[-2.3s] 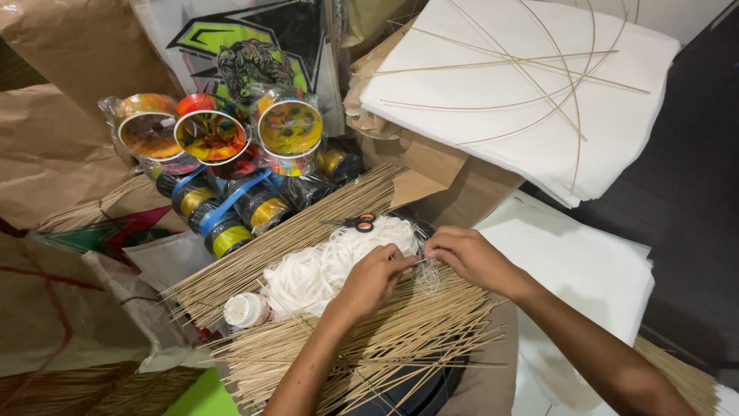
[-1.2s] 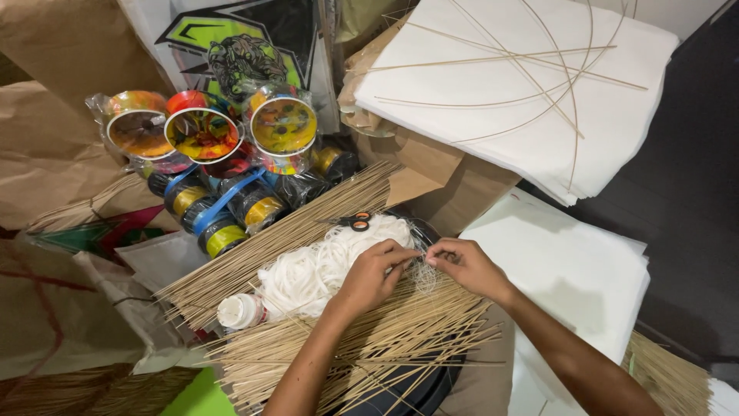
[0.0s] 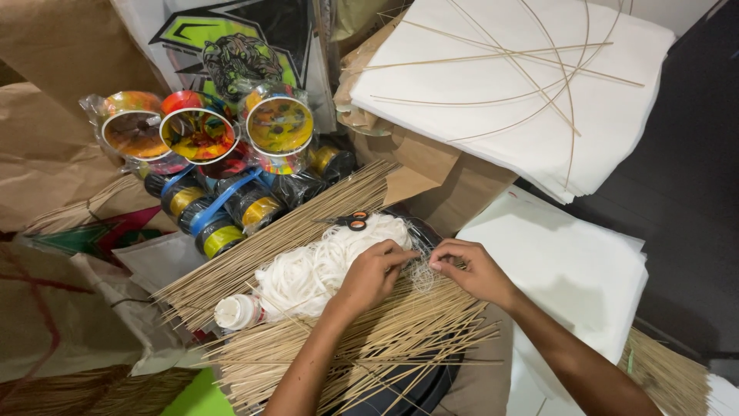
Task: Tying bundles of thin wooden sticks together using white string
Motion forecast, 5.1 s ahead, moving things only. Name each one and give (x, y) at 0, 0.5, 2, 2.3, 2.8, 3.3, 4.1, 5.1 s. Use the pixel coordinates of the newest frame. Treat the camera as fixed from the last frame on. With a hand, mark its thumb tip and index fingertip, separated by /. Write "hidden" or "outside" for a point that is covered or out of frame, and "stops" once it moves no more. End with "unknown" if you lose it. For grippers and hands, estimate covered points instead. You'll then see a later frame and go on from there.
right hand: (433, 264)/(428, 267) (430, 271)/(428, 273) (425, 261)/(420, 250) (423, 263)/(422, 253) (421, 264)/(421, 258) (430, 265)/(425, 263) (425, 267)/(421, 265) (424, 267)/(419, 264)

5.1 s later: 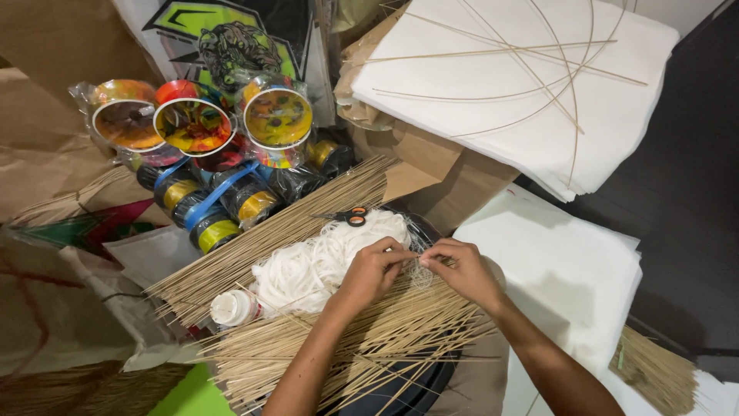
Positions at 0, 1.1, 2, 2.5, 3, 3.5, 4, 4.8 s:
right hand: (424, 264)/(419, 261) (422, 274)/(420, 269) (427, 257)/(425, 251) (435, 266)/(435, 259) (430, 261)/(428, 255) (424, 261)/(422, 255) stops

